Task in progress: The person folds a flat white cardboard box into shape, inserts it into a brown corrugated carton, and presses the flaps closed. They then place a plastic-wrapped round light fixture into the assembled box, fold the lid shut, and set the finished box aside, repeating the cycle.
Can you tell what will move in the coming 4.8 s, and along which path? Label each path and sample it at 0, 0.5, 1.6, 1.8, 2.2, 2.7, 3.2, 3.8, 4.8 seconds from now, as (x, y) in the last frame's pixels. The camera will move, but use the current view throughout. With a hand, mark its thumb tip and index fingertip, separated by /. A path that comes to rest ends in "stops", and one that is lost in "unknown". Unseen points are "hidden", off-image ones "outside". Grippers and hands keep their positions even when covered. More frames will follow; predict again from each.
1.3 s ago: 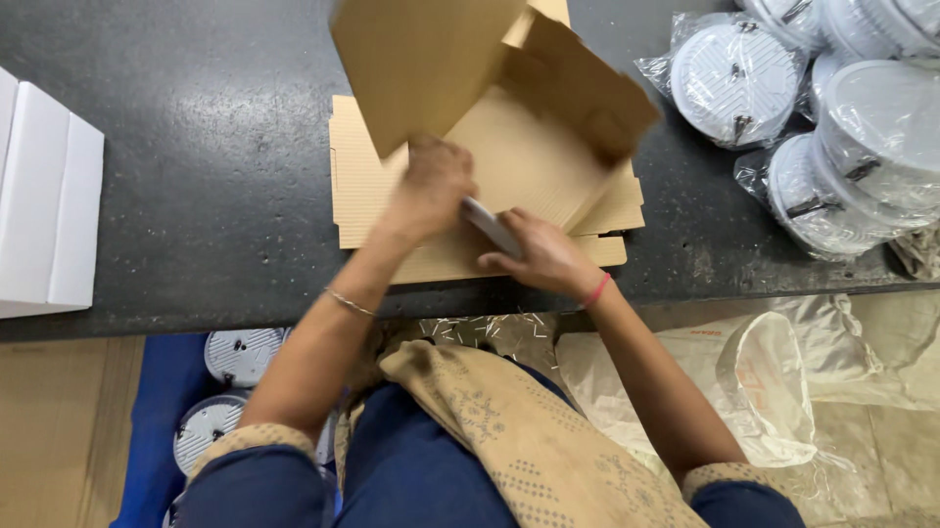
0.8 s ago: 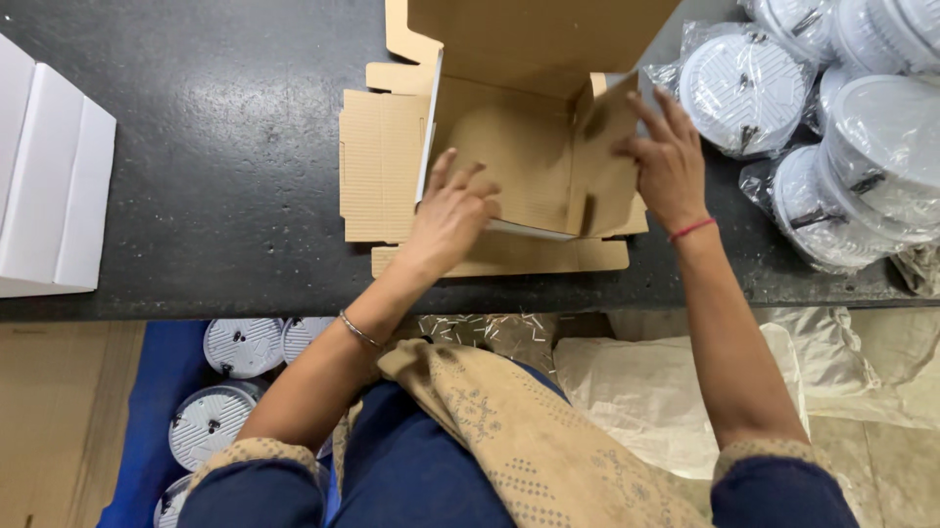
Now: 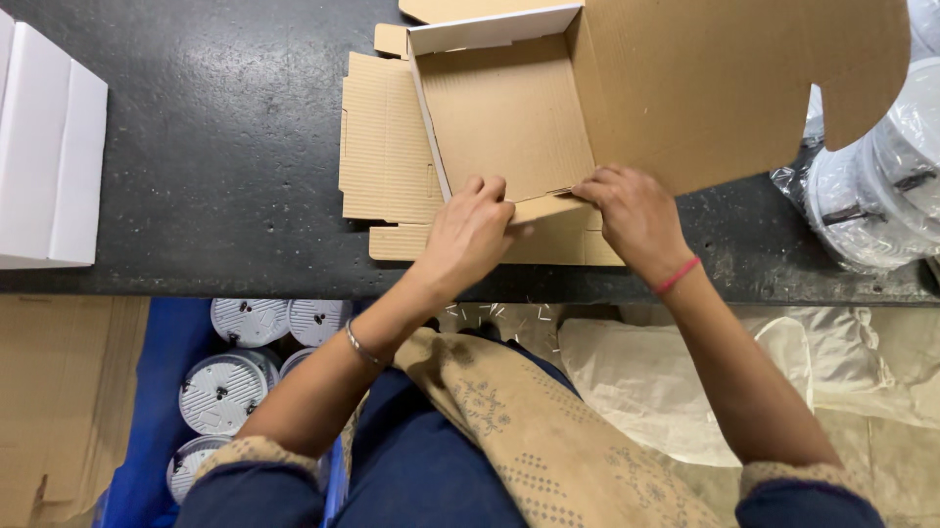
white cardboard box with brown interior: (511, 117) (504, 106) (505, 114) (510, 119) (503, 122) (458, 134) (490, 155) (493, 135) (500, 136)
plastic-wrapped round light fixture: (914, 120) (914, 120) (914, 120) (914, 120) (914, 120) (914, 120) outside (519, 143) (498, 172)
left hand: (523, 230)/(503, 220) (504, 179)/(502, 146) (521, 200)/(501, 197) (510, 212)/(499, 209) (515, 209)/(504, 206) (541, 202)/(531, 146) (507, 260)/(495, 192) (410, 167)/(404, 134) (446, 13)/outside
right hand: (599, 199)/(579, 192) (578, 171)/(556, 128) (533, 195)/(548, 177) (557, 189)/(552, 184) (567, 175)/(559, 177) (773, 118)/(814, 77) outside (581, 134)/(598, 105) (621, 50)/outside

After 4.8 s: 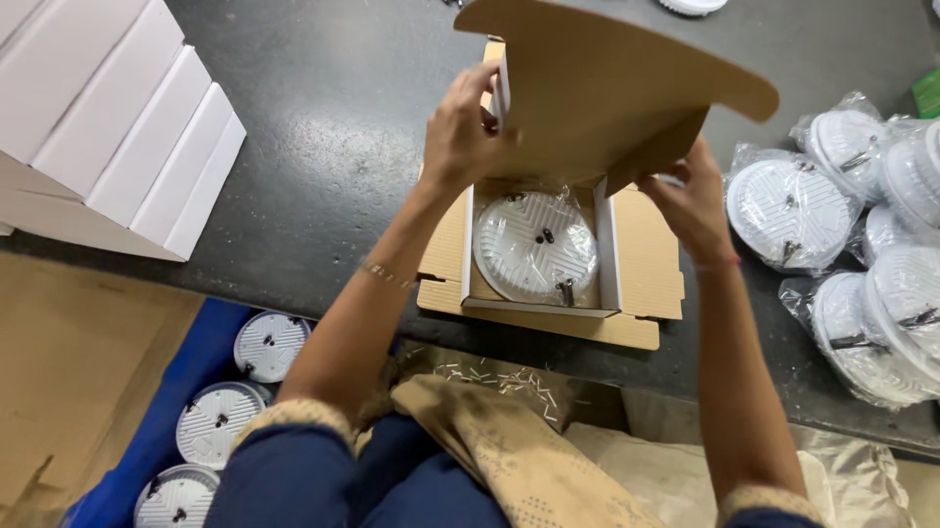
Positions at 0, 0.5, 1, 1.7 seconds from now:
white cardboard box with brown interior: (540, 220) (541, 248) (549, 231) (569, 142)
left hand: (514, 124)/(501, 69) (469, 307)/(476, 259) (477, 274)/(470, 187) unknown
right hand: (647, 171)/(661, 136) (618, 328)/(613, 271) (640, 291)/(648, 236) (715, 102)/(711, 103)

